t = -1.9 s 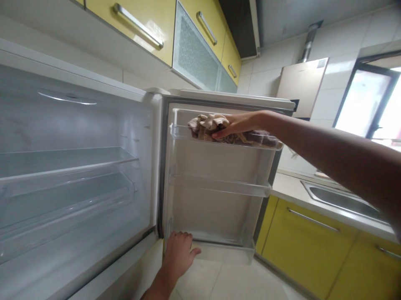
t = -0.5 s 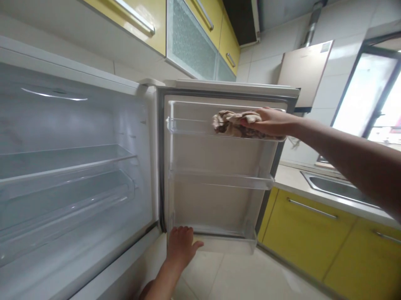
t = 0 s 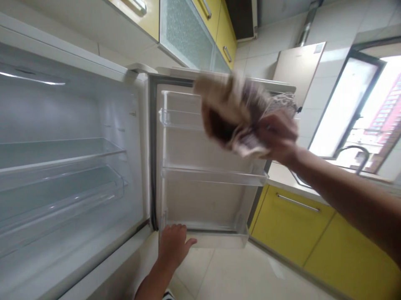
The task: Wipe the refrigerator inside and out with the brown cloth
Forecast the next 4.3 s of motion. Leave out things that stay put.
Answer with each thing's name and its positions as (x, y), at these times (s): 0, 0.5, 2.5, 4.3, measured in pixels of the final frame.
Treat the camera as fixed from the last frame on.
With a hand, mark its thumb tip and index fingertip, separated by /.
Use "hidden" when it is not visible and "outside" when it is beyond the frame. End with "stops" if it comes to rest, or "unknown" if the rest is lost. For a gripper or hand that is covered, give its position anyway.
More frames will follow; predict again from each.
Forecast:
brown patterned cloth: (241, 114) (237, 168) (195, 168) (196, 171)
refrigerator door: (212, 164) (213, 160) (217, 159) (218, 159)
right hand: (251, 137)/(253, 131) (229, 160)/(238, 171) (168, 174)/(167, 172) (173, 168)/(170, 173)

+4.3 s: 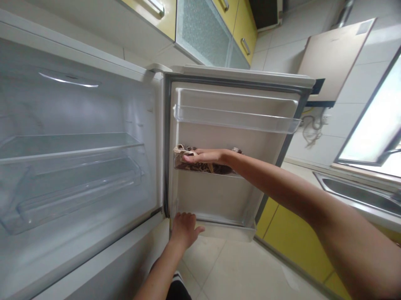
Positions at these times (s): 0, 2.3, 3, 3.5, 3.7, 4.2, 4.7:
brown patterned cloth: (204, 164) (201, 164) (229, 159) (205, 189) (206, 191) (209, 202) (211, 181)
right hand: (182, 159)/(180, 165) (175, 157)/(175, 161) (211, 170)/(214, 170) (193, 188)/(187, 181) (186, 198)/(184, 197) (190, 212)/(189, 214) (202, 189)/(194, 184)

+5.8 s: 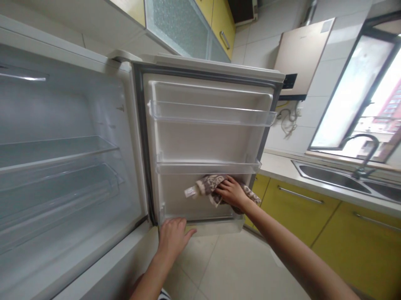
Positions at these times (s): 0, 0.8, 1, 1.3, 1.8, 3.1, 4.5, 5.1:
brown patterned cloth: (217, 188) (195, 187) (178, 187) (176, 192) (178, 211) (196, 222) (223, 228) (222, 213)
refrigerator door: (207, 150) (210, 148) (214, 151) (217, 150) (219, 155) (223, 158) (223, 158) (219, 150)
right hand: (218, 192)/(211, 189) (195, 191)/(190, 187) (176, 191)/(174, 187) (172, 199)/(169, 195) (174, 218)/(172, 216) (179, 224)/(174, 223) (217, 225)/(208, 228) (227, 214)/(223, 215)

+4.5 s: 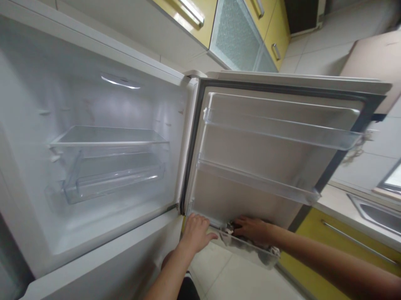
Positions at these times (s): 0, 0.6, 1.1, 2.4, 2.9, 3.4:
brown patterned cloth: (249, 241) (250, 225) (200, 197) (200, 197) (156, 236) (143, 250)
refrigerator door: (263, 169) (260, 161) (260, 163) (260, 169) stops
left hand: (217, 234)/(208, 230) (218, 235)/(210, 229) (220, 234)/(210, 228) (197, 210)/(183, 194) (141, 206)/(158, 205) (113, 257)/(113, 244)
right hand: (243, 235)/(233, 235) (257, 228)/(251, 227) (208, 188)/(200, 176) (205, 197)/(202, 185) (171, 218)/(168, 206) (173, 209)/(173, 202)

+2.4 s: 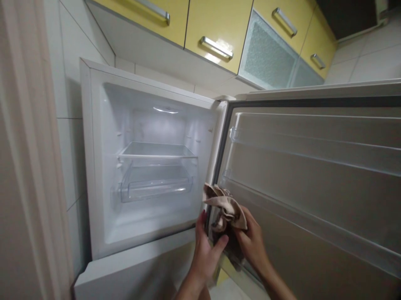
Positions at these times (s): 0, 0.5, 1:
brown patterned cloth: (226, 218) (181, 250) (167, 262)
left hand: (222, 233)/(208, 212) (170, 216)/(184, 218) (144, 259)/(144, 247)
right hand: (232, 220)/(229, 205) (196, 235)/(193, 221) (198, 225)/(198, 219)

